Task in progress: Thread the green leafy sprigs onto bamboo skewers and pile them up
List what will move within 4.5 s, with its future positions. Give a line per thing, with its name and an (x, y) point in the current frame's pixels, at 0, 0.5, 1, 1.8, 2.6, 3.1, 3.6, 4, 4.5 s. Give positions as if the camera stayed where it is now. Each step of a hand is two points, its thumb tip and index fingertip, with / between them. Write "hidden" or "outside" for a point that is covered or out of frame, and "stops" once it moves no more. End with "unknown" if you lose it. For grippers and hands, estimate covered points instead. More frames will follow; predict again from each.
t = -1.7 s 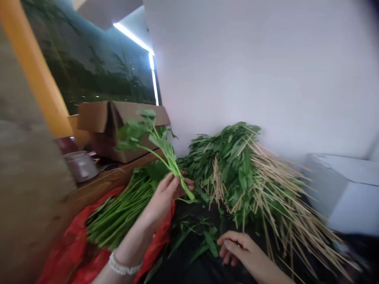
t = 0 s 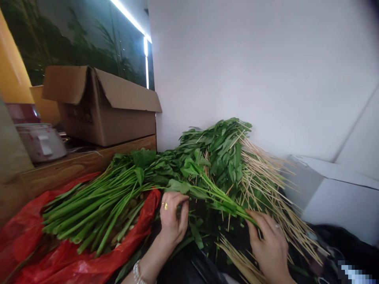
leafy green sprig with thick stalk: (216, 196) (215, 206) (217, 214) (215, 214) (213, 208) (215, 219) (215, 220) (218, 215) (218, 212)
left hand: (184, 201)/(189, 199) (199, 206)/(204, 202) (206, 210)/(206, 207) (204, 210)/(204, 211) (178, 188)/(180, 186) (203, 212)/(210, 206) (202, 216)/(206, 213) (180, 191)/(184, 195) (201, 210)/(204, 210)
right hand: (250, 221)/(246, 213) (251, 223)/(243, 214) (247, 227)/(236, 217) (244, 229)/(233, 217) (247, 224)/(240, 214) (247, 234)/(233, 219) (246, 234)/(233, 219) (247, 229)/(234, 215) (246, 230)/(235, 215)

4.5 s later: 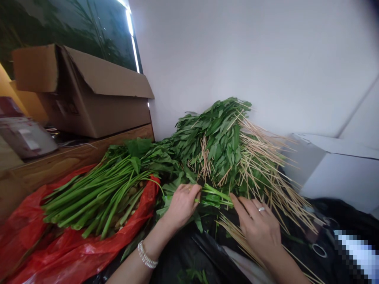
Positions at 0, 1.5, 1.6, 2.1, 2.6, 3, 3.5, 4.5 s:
leafy green sprig with thick stalk: (214, 194) (222, 194) (220, 197) (221, 203) (219, 199) (216, 197) (220, 207) (216, 202)
bunch of plucked green leaves: hidden (168, 209) (168, 210) (170, 207) (181, 204) (175, 204) (180, 206) (178, 202)
left hand: (198, 193)/(201, 193) (201, 197)/(207, 191) (206, 201)/(212, 194) (204, 202)/(211, 198) (187, 184)/(191, 186) (207, 200)/(209, 196) (215, 213)/(221, 211) (207, 199)/(209, 189)
right hand: (243, 209)/(231, 195) (228, 204)/(227, 208) (225, 206)/(224, 211) (224, 210)/(222, 209) (225, 216)/(222, 205) (228, 206)/(221, 199) (228, 205)/(220, 197) (232, 214)/(220, 204)

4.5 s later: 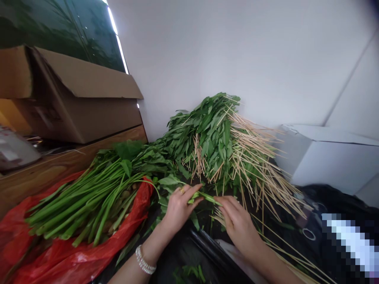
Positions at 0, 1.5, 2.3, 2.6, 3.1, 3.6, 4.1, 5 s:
leafy green sprig with thick stalk: (208, 198) (237, 165) hidden hidden hidden hidden hidden hidden
bunch of plucked green leaves: (171, 201) (137, 212) (180, 223) stops
leafy green sprig with forked stalk: hidden hidden hidden hidden (115, 208) (185, 203) (191, 205) (236, 166)
left hand: (200, 196)/(201, 186) (165, 153)/(168, 151) unknown
right hand: (224, 208)/(212, 200) (255, 186)/(251, 176) (214, 238)/(205, 220) (210, 242)/(200, 223) (211, 236)/(201, 221) (213, 219)/(203, 214) (205, 215)/(201, 223) (255, 192)/(250, 188)

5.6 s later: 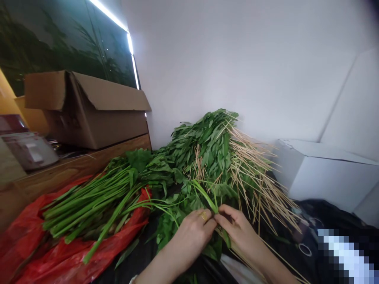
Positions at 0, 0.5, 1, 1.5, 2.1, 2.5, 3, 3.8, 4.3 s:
leafy green sprig with forked stalk: (208, 199) (216, 197) (185, 223) (196, 210) (200, 209) (200, 210) (208, 217) (205, 222) (204, 211)
left hand: (212, 226)/(216, 228) (162, 194)/(164, 190) (179, 202)/(178, 194) (179, 209)/(181, 200) (188, 211)/(194, 204) (188, 197)/(189, 208) (202, 212)/(205, 212) (192, 202)/(195, 208) (186, 211)/(184, 207)
right hand: (214, 215)/(217, 223) (214, 219)/(210, 222) (209, 240)/(198, 229) (214, 226)/(208, 222) (214, 221)/(212, 223) (215, 220)/(211, 217) (214, 223)/(211, 216) (216, 223)/(212, 227) (218, 218)/(214, 217)

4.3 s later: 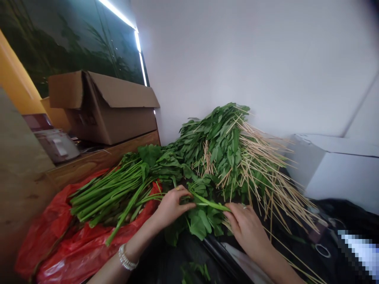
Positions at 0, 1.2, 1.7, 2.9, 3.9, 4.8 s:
leafy green sprig with forked stalk: (213, 205) (219, 210) (219, 211) (223, 203) stops
left hand: (195, 203)/(194, 200) (182, 181)/(186, 180) (200, 207)/(204, 207) (203, 202)/(203, 195) (185, 179)/(186, 181) unknown
right hand: (228, 212)/(223, 211) (233, 215)/(227, 218) (232, 216)/(224, 215) (235, 208)/(231, 208) (233, 211)/(227, 202) (234, 210)/(230, 202)

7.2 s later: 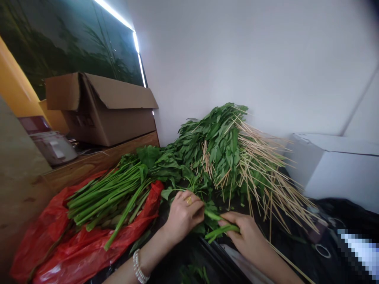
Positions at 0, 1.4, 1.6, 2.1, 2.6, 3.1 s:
leafy green sprig with forked stalk: (224, 230) (223, 232) (229, 221) (240, 210) (247, 205) (241, 211)
leafy green sprig with long curved stalk: (206, 211) (195, 199) (192, 188) (207, 195) (212, 193) (211, 196)
left hand: (200, 205)/(203, 206) (157, 169)/(157, 168) (118, 163)/(116, 164) (184, 184)/(183, 184) (191, 191)/(194, 188) (189, 190)/(194, 192)
right hand: (222, 223)/(219, 229) (230, 218)/(221, 213) (233, 211)/(227, 209) (236, 209)/(230, 208) (234, 203)/(232, 214) (230, 210)/(229, 219)

